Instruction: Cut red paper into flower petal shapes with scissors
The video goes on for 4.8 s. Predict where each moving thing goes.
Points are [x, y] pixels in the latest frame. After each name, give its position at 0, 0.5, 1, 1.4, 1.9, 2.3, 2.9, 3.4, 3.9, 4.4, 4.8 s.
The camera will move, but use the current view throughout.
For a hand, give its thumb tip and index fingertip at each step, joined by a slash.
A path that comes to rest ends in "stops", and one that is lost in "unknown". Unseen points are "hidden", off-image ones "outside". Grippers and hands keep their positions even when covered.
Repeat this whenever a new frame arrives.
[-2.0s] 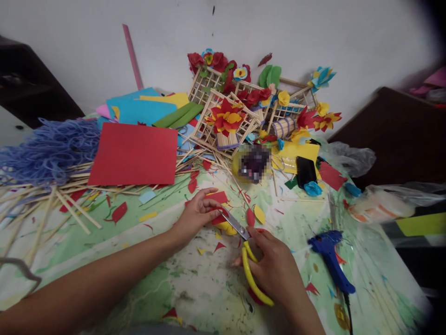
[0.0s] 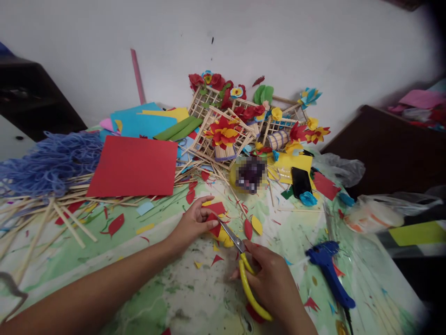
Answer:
scissors with yellow and red handles: [243, 252] [249, 247] [245, 259] [255, 252] [250, 255] stops
small red paper piece: [213, 222] [216, 232] [228, 256] [224, 242] [218, 229] [219, 229] [219, 228] [218, 229] [219, 229] [217, 228] [216, 224]
left hand: [221, 220]/[214, 199] [225, 230]/[221, 205] unknown
right hand: [242, 264]/[238, 242] [243, 258]/[245, 237] [235, 264]/[233, 242] [246, 260]/[247, 239] [245, 268]/[244, 240] [242, 268]/[242, 239] [242, 267]/[241, 243] [243, 268]/[241, 240] [242, 267]/[240, 243] [243, 266]/[240, 257] [242, 266]/[242, 262]

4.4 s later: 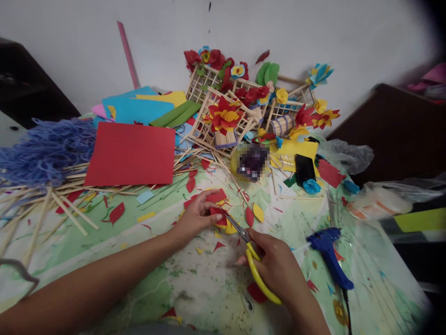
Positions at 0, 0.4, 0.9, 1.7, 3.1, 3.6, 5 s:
scissors with yellow and red handles: [249, 243] [249, 243] [250, 243] [253, 238] [262, 241] stops
small red paper piece: [218, 216] [217, 212] [217, 213] [215, 212] [212, 208] [213, 207] [223, 237]
small phone with lit screen: [252, 160] [252, 160] [252, 160] [252, 160] [252, 158] [280, 155] [281, 156]
left hand: [225, 216]/[219, 192] [225, 213]/[218, 191] [224, 212]/[217, 190] [222, 210]/[216, 190] [217, 207]/[215, 190] [217, 205]/[215, 189] [231, 237]/[231, 207]
right hand: [244, 252]/[242, 243] [243, 252]/[243, 248] [244, 251]/[245, 248] [252, 244]/[251, 232] [238, 167]/[269, 159] [280, 164]/[289, 160] [232, 227]/[232, 233]

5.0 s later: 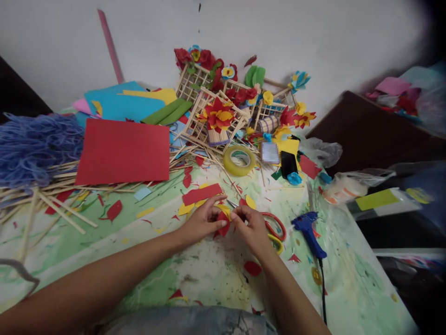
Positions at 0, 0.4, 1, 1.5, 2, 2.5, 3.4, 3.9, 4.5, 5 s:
scissors with yellow and red handles: [259, 226] [259, 226] [253, 219] [253, 220] [249, 213] [244, 223] stops
small red paper piece: [222, 223] [224, 217] [218, 212] [214, 206] stops
left hand: [229, 222]/[227, 198] [226, 217]/[223, 194] [224, 209]/[218, 190] [222, 207]/[214, 186] [221, 207]/[214, 186] [221, 210]/[214, 185] [219, 213]/[215, 186] [221, 209]/[215, 185] [221, 207]/[214, 185] [219, 202]/[212, 184]
right hand: [230, 214]/[230, 220] [229, 220]/[230, 227] [252, 218]/[251, 211] [267, 234]/[260, 210] [247, 222]/[250, 200] [241, 236]/[239, 212] [239, 237]/[238, 213] [240, 238]/[238, 215] [245, 237]/[239, 216] [244, 235]/[240, 216]

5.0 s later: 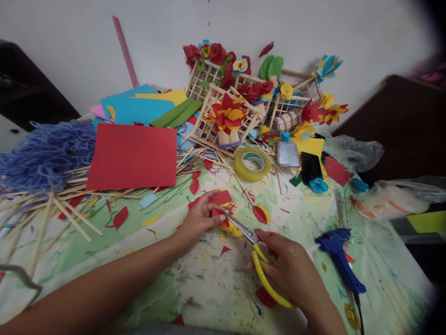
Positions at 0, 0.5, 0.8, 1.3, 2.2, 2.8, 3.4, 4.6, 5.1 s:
small red paper piece: [220, 218] [222, 221] [222, 221] [221, 218] [222, 219] [221, 220] [234, 249] [227, 221] [227, 223]
left hand: [228, 216]/[220, 192] [229, 220]/[221, 192] [230, 222]/[221, 192] [229, 216]/[220, 190] [229, 217]/[221, 191] [228, 216]/[221, 191] [240, 255]/[237, 204] [230, 222]/[222, 191] [230, 224]/[222, 192]
right hand: [257, 256]/[252, 231] [255, 258]/[251, 232] [254, 260]/[252, 233] [260, 255]/[253, 232] [250, 257]/[248, 231] [253, 251]/[252, 228] [242, 252]/[242, 229] [254, 257]/[252, 229] [255, 259]/[252, 231]

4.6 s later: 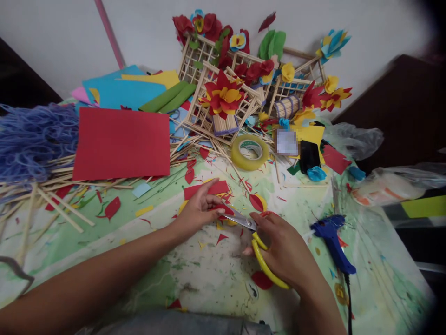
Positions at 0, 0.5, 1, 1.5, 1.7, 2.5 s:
right hand: [250, 244]/[248, 217] [251, 245]/[249, 219] [253, 246]/[247, 223] [252, 245]/[249, 233] [253, 243]/[248, 230] [250, 245]/[247, 237]

